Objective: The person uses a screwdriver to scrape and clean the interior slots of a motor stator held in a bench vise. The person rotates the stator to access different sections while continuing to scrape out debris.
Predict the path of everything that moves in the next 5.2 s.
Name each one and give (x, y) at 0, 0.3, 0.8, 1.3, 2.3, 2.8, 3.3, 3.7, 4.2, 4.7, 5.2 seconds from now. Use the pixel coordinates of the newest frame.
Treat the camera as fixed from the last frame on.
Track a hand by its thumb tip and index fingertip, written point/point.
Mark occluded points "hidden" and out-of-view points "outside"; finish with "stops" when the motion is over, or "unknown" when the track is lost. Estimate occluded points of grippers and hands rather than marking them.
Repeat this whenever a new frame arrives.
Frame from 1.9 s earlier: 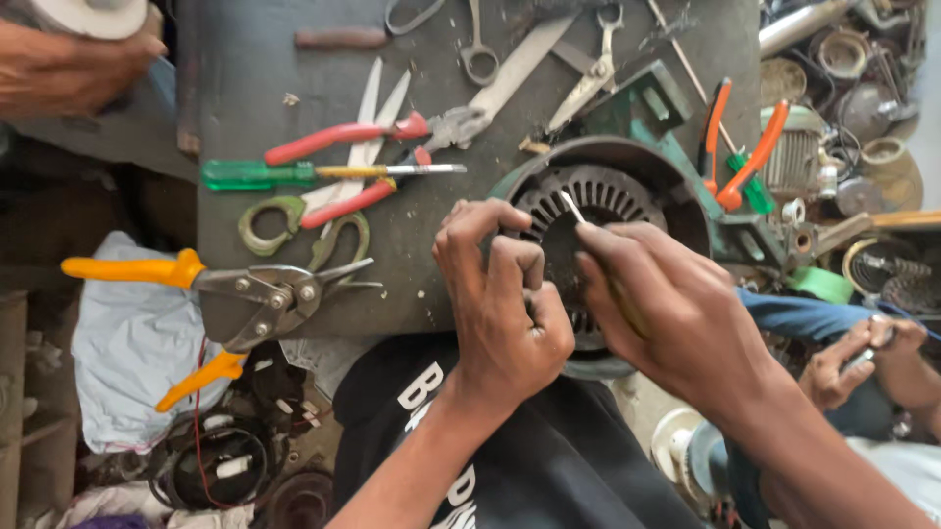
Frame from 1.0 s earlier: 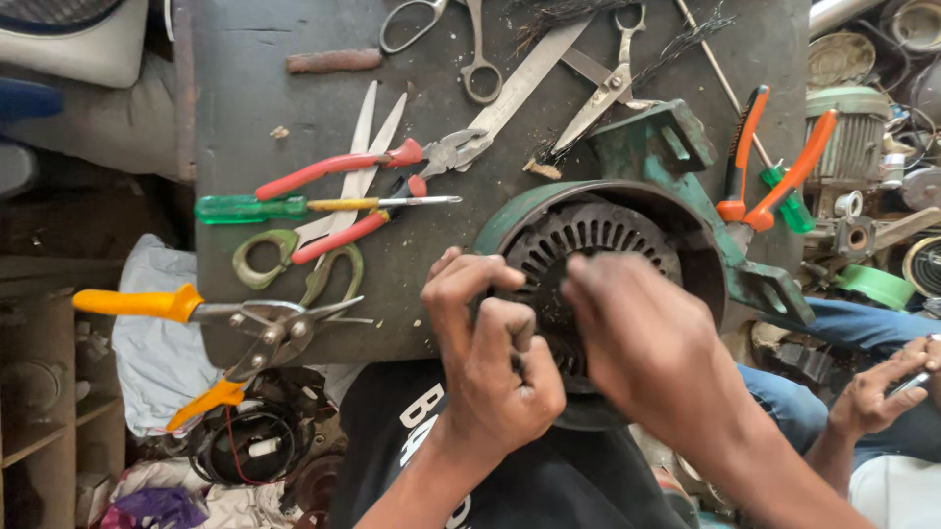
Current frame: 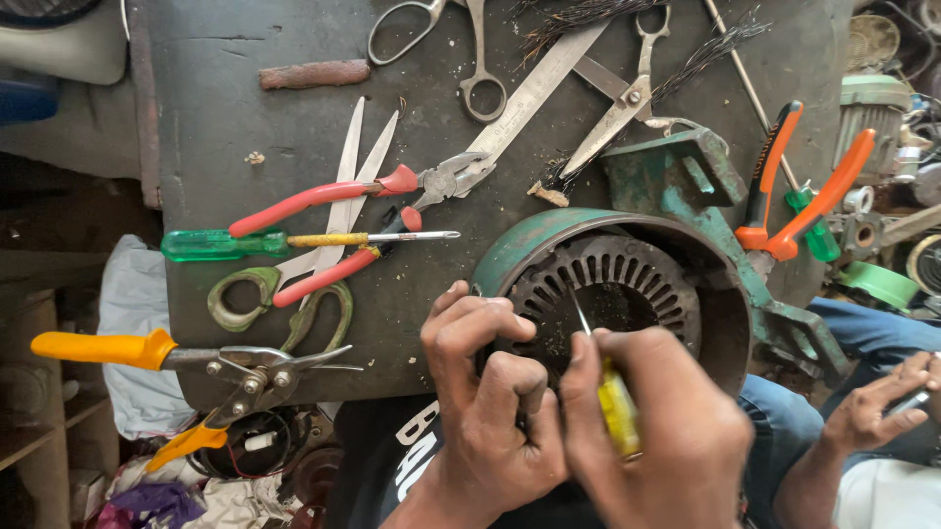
yellow-handled screwdriver: (606, 370) (582, 369) (625, 385) (600, 379) (557, 393) (586, 410) (643, 359) (624, 364) (601, 356) (586, 386) (596, 354)
motor stator in green housing: (606, 328) (600, 335) (615, 340) (601, 329) (591, 343) (599, 365) (595, 348) (618, 332) (615, 326) (598, 320) (606, 322)
left hand: (533, 379)/(533, 379) (535, 381)/(531, 383) (527, 394)/(531, 396) (514, 390)/(514, 406) (508, 377)/(496, 402) (506, 376)/(502, 398) (523, 363)/(506, 329) (527, 349)/(518, 314) (525, 350)/(525, 318) (510, 352)/(510, 333) (526, 350)/(516, 343)
right hand: (588, 353)/(609, 349) (569, 393)/(570, 364) (604, 375)/(637, 366) (571, 358)/(601, 354) (537, 388)/(555, 380) (577, 426)/(568, 388) (629, 375)/(641, 337) (606, 373)/(621, 339) (570, 347)/(582, 316) (552, 395)/(557, 384) (597, 366)/(601, 324)

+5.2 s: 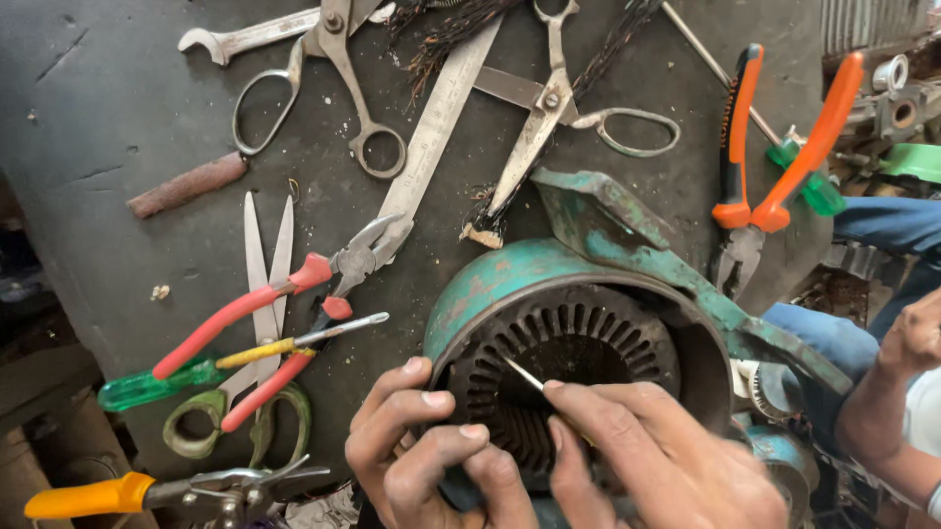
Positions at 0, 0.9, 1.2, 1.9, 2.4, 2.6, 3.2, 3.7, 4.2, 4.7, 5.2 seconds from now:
yellow-handled screwdriver: (568, 411) (557, 391) (588, 419) (723, 380) (825, 365) (818, 352) (857, 365) (859, 365) (595, 409) (659, 365) (839, 398)
motor stator in green housing: (569, 379) (575, 398) (590, 405) (604, 404) (598, 419) (611, 436) (586, 483) (565, 406) (568, 444) (545, 407) (544, 379)
left hand: (484, 429)/(465, 434) (480, 442)/(469, 429) (484, 451)/(477, 435) (505, 441)/(476, 429) (506, 492)/(457, 445) (507, 485)/(466, 441) outside/(454, 451) (502, 461)/(467, 445) (502, 479)/(466, 459) (504, 462)/(467, 436) (500, 443)/(457, 431)
right hand: (573, 421)/(566, 380) (560, 429)/(556, 380) (561, 425)/(565, 390) (733, 375)/(755, 345) (805, 363)/(771, 371) (816, 344)/(769, 335) (867, 417)/(850, 359) (819, 357)/(822, 331) (599, 427)/(595, 406) (659, 378)/(680, 364) (859, 366)/(884, 356)

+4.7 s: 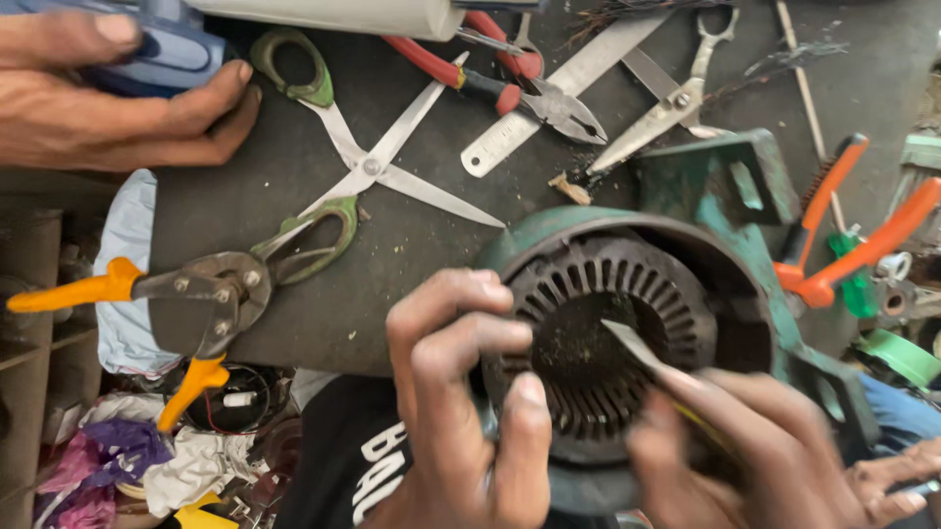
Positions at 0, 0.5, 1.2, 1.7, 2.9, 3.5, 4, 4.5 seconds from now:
yellow-handled screwdriver: (669, 389) (819, 493) (892, 493) (890, 430) (861, 473) (740, 488) (687, 503) (664, 506)
motor stator in green housing: (600, 338) (601, 317) (655, 394) (639, 423) (653, 364) (668, 414) (622, 399) (597, 380)
left hand: (528, 387)/(509, 339) (526, 371)/(493, 336) (557, 403)/(540, 355) (559, 411)/(549, 361) (562, 371)/(541, 330) (595, 396)/(583, 359) (564, 376)/(578, 349) (566, 379)/(576, 355)
right hand: (662, 404)/(694, 391) (848, 465)/(873, 463) (935, 509)/(863, 455) (866, 469)/(914, 471) (877, 484)/(834, 429) (717, 513)/(735, 469) (666, 486)/(699, 470) (655, 491)/(682, 475)

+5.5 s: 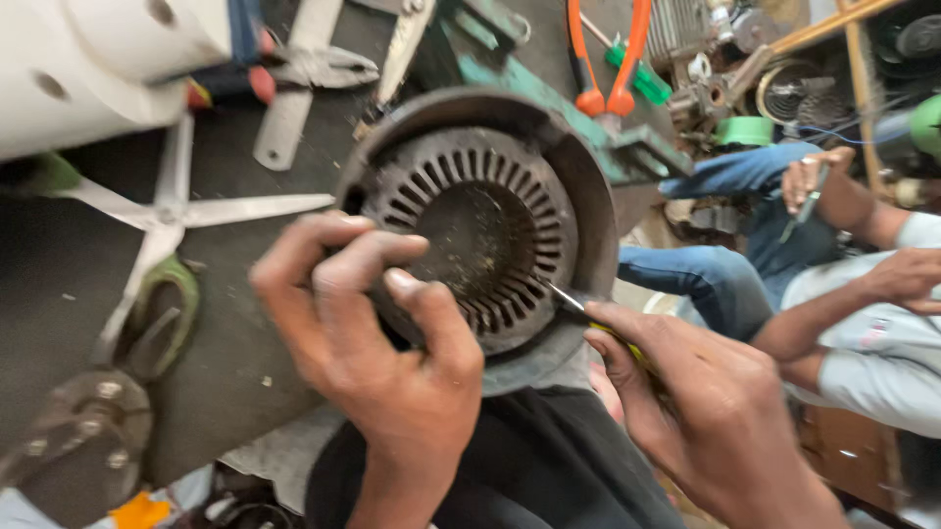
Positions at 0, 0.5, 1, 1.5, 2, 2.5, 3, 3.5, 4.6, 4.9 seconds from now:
yellow-handled screwdriver: (606, 328) (592, 327) (590, 328) (576, 314) (577, 305) (651, 288) (661, 134) (641, 277) (636, 257) (615, 252)
motor stator in green housing: (473, 238) (482, 254) (473, 270) (479, 250) (472, 258) (478, 303) (471, 242) (495, 229) (482, 232) (478, 232)
left hand: (401, 290)/(402, 256) (352, 303)/(371, 278) (352, 304)/(380, 285) (356, 275)/(377, 283) (350, 266)/(371, 265) (610, 170)/(611, 72) (535, 97)/(488, 33) (540, 98)/(505, 47) (549, 86)/(503, 30) (549, 80)/(505, 21)
right hand: (596, 340)/(597, 296) (595, 354)/(599, 318) (593, 359)/(601, 318) (571, 337)/(589, 307) (601, 358)/(580, 310) (638, 318)/(642, 281) (654, 137)/(677, 99) (622, 288)/(625, 261) (619, 279)/(624, 255) (594, 257)/(612, 249)

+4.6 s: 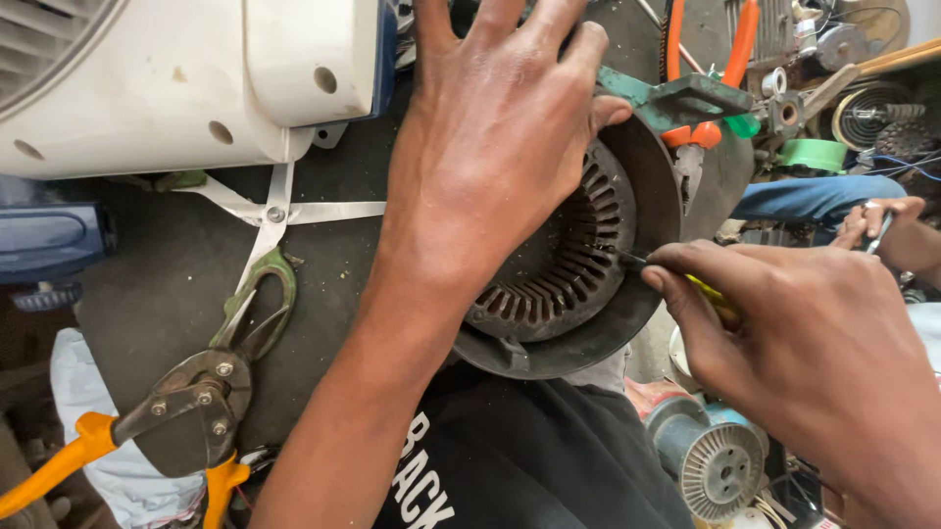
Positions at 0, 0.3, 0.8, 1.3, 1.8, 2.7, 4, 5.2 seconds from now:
yellow-handled screwdriver: (685, 276) (664, 269) (630, 258) (682, 282) (639, 273) (642, 262) (650, 273) (690, 283)
right hand: (664, 296)/(672, 273) (641, 272)/(660, 265) (643, 281)/(630, 240) (660, 288)/(668, 269) (648, 306)/(632, 260) (676, 310)/(664, 268) (666, 304)/(667, 270) (687, 319)/(642, 266)

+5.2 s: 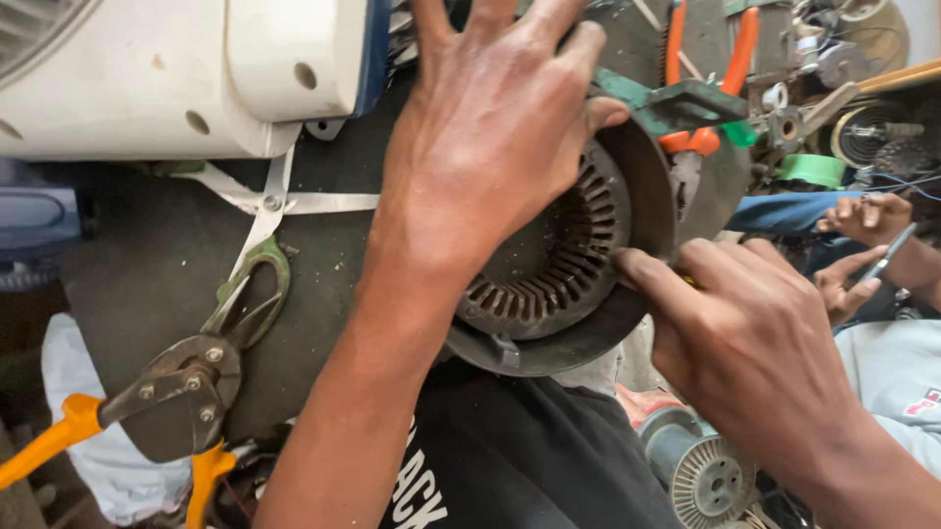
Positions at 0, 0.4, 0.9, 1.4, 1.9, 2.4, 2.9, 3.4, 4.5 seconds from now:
yellow-handled screwdriver: (673, 275) (623, 264) (638, 266) (655, 268) (619, 273) (656, 264) (631, 256) (606, 248) (608, 251)
left hand: (616, 104)/(585, 50) (619, 104)/(586, 51) (612, 103)/(582, 40) (609, 106)/(582, 46) (614, 108)/(586, 49) (609, 105)/(577, 49) (613, 92)/(578, 36) (602, 95)/(567, 37) (601, 95)/(569, 42)
right hand: (670, 310)/(628, 258) (663, 306)/(639, 264) (657, 315)/(628, 263) (686, 303)/(653, 253) (646, 316)/(651, 282) (693, 304)/(639, 253) (649, 280)/(679, 250) (635, 278)/(641, 257) (618, 267)/(616, 235)

